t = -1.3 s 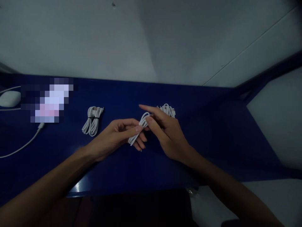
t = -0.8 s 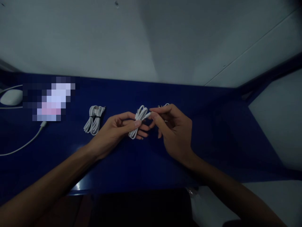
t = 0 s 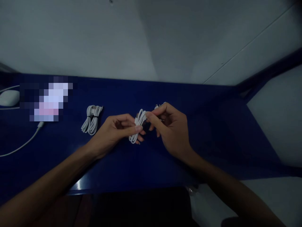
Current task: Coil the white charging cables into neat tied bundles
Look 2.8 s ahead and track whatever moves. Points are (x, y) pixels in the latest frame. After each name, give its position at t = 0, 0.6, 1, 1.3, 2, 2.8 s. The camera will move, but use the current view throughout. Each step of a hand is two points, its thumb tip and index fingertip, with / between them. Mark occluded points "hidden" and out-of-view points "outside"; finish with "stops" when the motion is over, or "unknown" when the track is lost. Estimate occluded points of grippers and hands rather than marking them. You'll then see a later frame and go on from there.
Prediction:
coiled white charging cable: (138, 125) (137, 123) (137, 122) (138, 123) (150, 116) (176, 116)
left hand: (143, 129)/(141, 130) (142, 126)/(143, 124) (141, 125)/(143, 123) (141, 125)/(145, 123) (144, 129)/(152, 133) (141, 127)/(153, 133)
right hand: (146, 115)/(152, 120) (145, 115)/(149, 115) (144, 115)/(147, 115) (143, 116)/(147, 110) (150, 107)/(148, 111) (174, 106)/(176, 110)

